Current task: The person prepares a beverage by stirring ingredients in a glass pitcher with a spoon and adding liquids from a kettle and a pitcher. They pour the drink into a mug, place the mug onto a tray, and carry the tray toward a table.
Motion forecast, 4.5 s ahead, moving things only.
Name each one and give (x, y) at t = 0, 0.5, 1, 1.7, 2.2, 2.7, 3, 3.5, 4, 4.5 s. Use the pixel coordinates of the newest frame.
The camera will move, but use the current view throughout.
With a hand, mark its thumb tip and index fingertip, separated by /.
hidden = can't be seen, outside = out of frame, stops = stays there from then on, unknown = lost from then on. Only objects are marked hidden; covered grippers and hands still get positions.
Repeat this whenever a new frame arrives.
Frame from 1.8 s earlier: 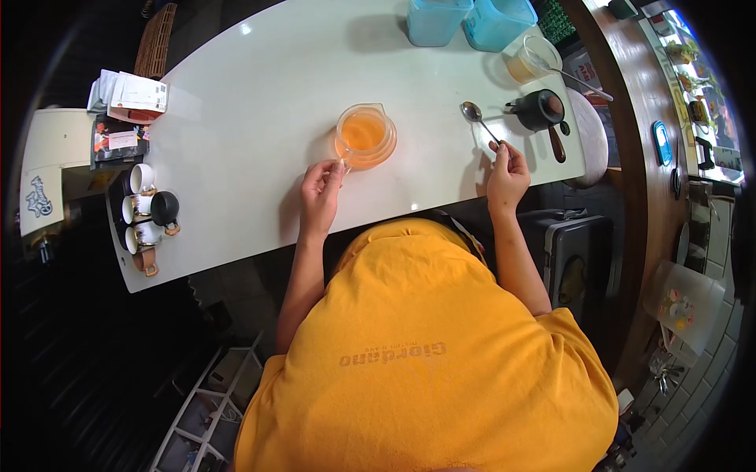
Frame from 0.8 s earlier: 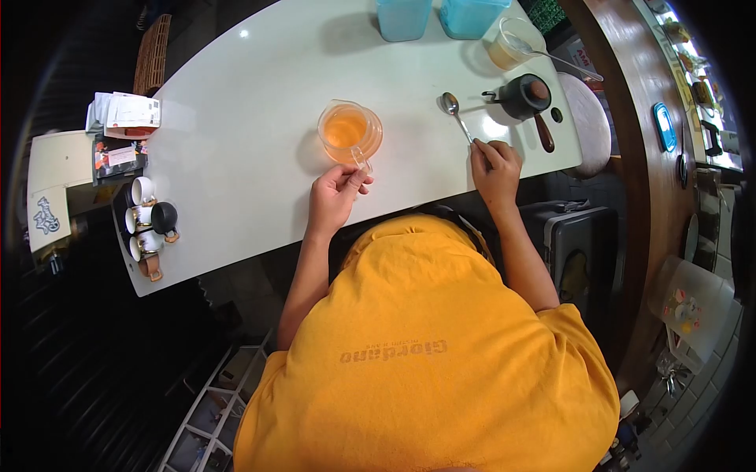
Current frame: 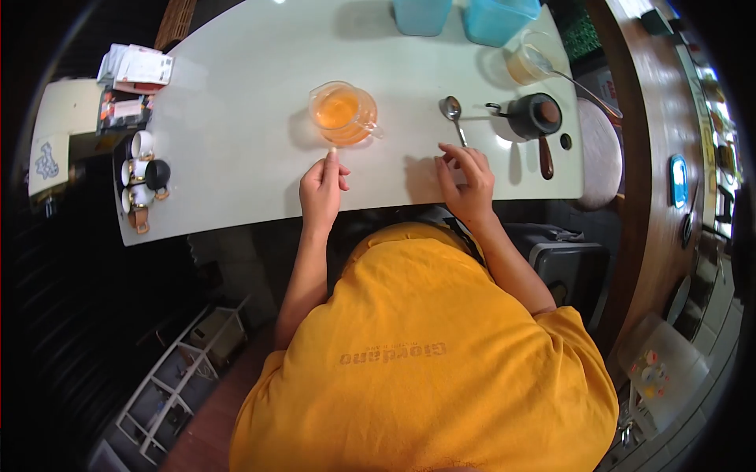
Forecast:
glass pitcher: (343, 113) (343, 113) (347, 113) (283, 118) (256, 135) (246, 140) (244, 146) (239, 152) (255, 151) (274, 118)
left hand: (333, 153)/(344, 175) (248, 199)/(268, 211) (217, 215)/(236, 222) (211, 229)/(230, 235) (211, 235)/(231, 238) (195, 241)/(213, 242) (167, 232)/(181, 230) (150, 200)/(161, 195) (152, 190)/(163, 193) (150, 203)/(160, 204)
right hand: (442, 162)/(444, 146) (342, 172)/(359, 130) (356, 99)/(358, 88) (280, 98)/(289, 74) (244, 115)/(244, 107) (226, 125)/(233, 110) (222, 132)/(234, 112) (221, 139)/(241, 113) (235, 136)/(257, 114) (261, 91)/(278, 74)

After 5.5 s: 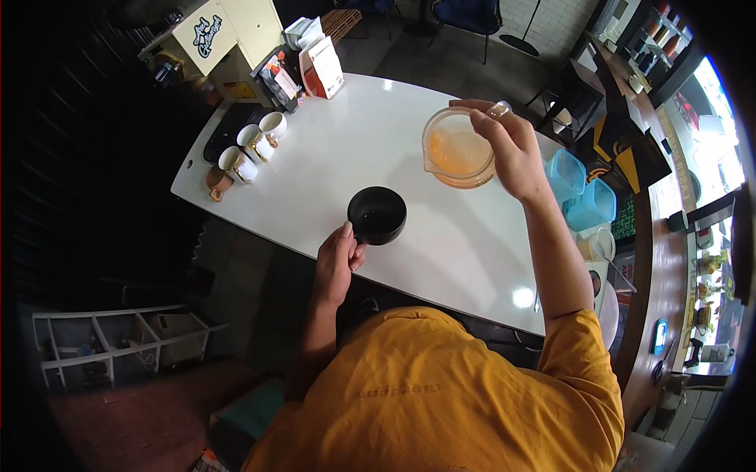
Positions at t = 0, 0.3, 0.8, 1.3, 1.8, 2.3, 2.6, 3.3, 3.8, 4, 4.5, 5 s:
glass pitcher: (459, 147) (437, 149) (423, 158) (422, 158) (428, 159) (427, 164) (431, 165) (455, 168) (475, 166) (481, 166) (493, 172) (501, 177)
black mug: (377, 216) (385, 216) (394, 216) (400, 217) (407, 217) (407, 220) (411, 222) (428, 225) (442, 222) (445, 223) (452, 226) (456, 228)
left hand: (344, 224)/(345, 251) (351, 227)/(353, 254) (361, 228)/(365, 252) (367, 228)/(370, 251) (372, 227)/(374, 252) (374, 228)/(374, 254) (378, 228)/(377, 257) (393, 227)/(391, 255) (408, 224)/(401, 249) (413, 223)/(404, 249) (419, 226)/(422, 250) (426, 227)/(418, 251)
right hand: (479, 114)/(461, 109) (450, 118)/(439, 108) (428, 135)/(421, 119) (425, 135)/(420, 115) (433, 143)/(423, 120) (432, 151)/(421, 131) (436, 153)/(426, 132) (457, 157)/(451, 133) (482, 155)/(475, 134) (489, 157)/(481, 135) (502, 163)/(490, 141) (505, 169)/(504, 143)

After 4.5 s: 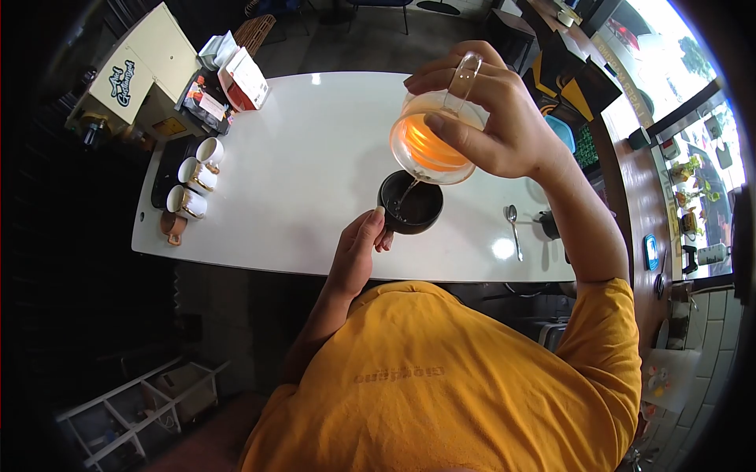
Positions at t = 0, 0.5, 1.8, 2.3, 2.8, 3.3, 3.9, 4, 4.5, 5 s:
glass pitcher: (436, 135) (447, 137) (456, 143) (459, 146) (467, 149) (474, 152) (495, 151) (501, 152) (515, 158) (522, 159)
black mug: (410, 202) (414, 202) (421, 202) (424, 204) (429, 207) (436, 209) (450, 208) (453, 209) (466, 210) (475, 209)
left hand: (376, 211)/(386, 234) (383, 210)/(382, 236) (389, 215)/(401, 240) (392, 218)/(405, 241) (398, 219)/(411, 244) (405, 220)/(414, 246) (419, 218)/(421, 246) (421, 219)/(425, 245) (434, 220)/(442, 244) (445, 217)/(445, 249)
right hand: (443, 122)/(425, 102) (449, 127)/(441, 101) (458, 132)/(448, 102) (461, 137)/(451, 107) (467, 139)/(459, 108) (475, 142)/(466, 111) (498, 145)/(486, 113) (503, 146)/(490, 113) (519, 150)/(506, 118) (526, 153)/(512, 119)

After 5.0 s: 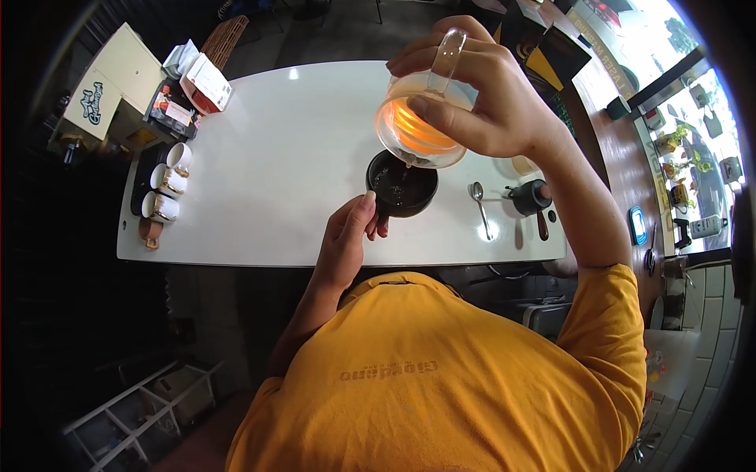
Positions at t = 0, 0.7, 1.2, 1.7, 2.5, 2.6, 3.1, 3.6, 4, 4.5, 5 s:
glass pitcher: (423, 118) (393, 117) (339, 119) (280, 127) (263, 121) (264, 121) (271, 122) (299, 118) (336, 110) (378, 103) (406, 100)
black mug: (402, 184) (381, 186) (346, 185) (309, 188) (294, 181) (296, 181) (301, 181) (316, 180) (339, 174) (372, 167) (395, 162)
left hand: (366, 195)/(374, 228) (348, 203)/(354, 235) (316, 205)/(323, 236) (282, 207)/(292, 238) (269, 201)/(282, 228) (271, 201)/(284, 227) (276, 200)/(291, 227) (289, 199)/(306, 226) (311, 193)/(323, 222) (344, 184)/(356, 214) (370, 180)/(379, 212)
right hand: (422, 109)/(410, 77) (390, 108)/(377, 78) (335, 113)/(327, 85) (276, 123)/(273, 99) (256, 119)/(257, 96) (258, 119)/(259, 96) (263, 120)/(264, 95) (293, 115)/(290, 92) (333, 106)/(329, 84) (372, 100)/(364, 77) (403, 99)/(388, 74)

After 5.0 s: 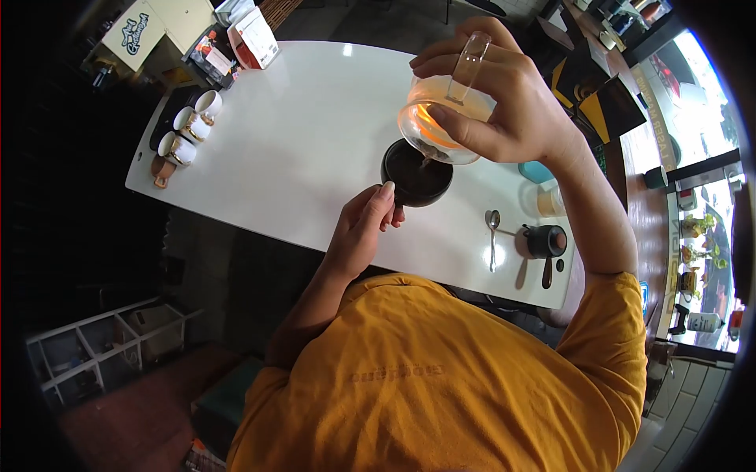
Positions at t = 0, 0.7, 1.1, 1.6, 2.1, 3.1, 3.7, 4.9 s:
glass pitcher: (445, 114) (429, 112) (385, 104) (318, 104) hidden (238, 97) (257, 93) (331, 81)
black mug: (417, 173) (405, 173) (376, 169) (342, 169) (317, 170) (289, 159) (302, 157) (349, 153)
left hand: (386, 185)/(387, 221) (372, 184)/(372, 220) (342, 178)/(346, 213) (309, 180)/(318, 213) (284, 181)/(290, 214) (260, 171)/(265, 204) (271, 167)/(277, 201) (316, 159)/(318, 195)
right hand: (442, 113)/(434, 80) (423, 113)/(425, 83) (378, 101)/(383, 72) (304, 106)/(318, 75) unknown

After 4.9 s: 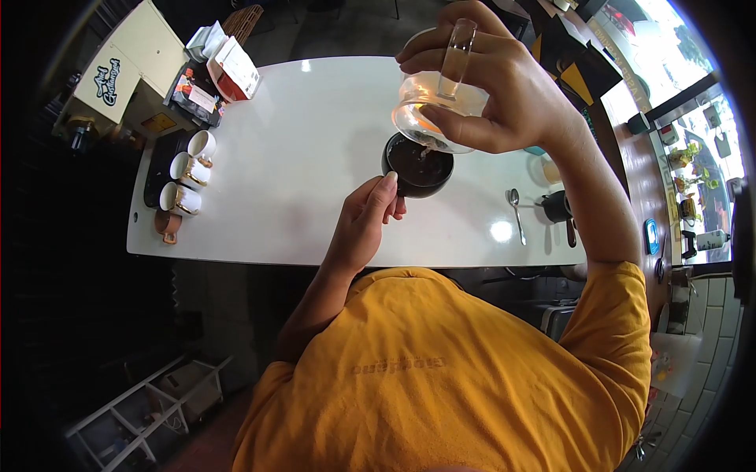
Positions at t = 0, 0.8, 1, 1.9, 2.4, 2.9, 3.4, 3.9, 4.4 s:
glass pitcher: (441, 101) (484, 111) (489, 112) (487, 102) (479, 95) (476, 92) (477, 90) (486, 93) (495, 97)
black mug: (417, 165) (446, 169) (451, 171) (451, 166) (448, 162) (446, 162) (450, 163) (453, 166) (455, 168)
left hand: (387, 176)/(392, 211) (417, 180)/(421, 212) (422, 180)/(424, 213) (423, 174)/(424, 207) (420, 169)/(418, 203) (418, 167)/(416, 201) (421, 173)/(422, 203) stops
right hand: (433, 113)/(424, 71) (479, 125)/(467, 84) (484, 125)/(474, 86) (483, 128)/(469, 82) (478, 129)/(470, 88) (476, 125)/(460, 78) (484, 131)/(465, 83) (494, 134)/(477, 86) (500, 135)/(485, 88)

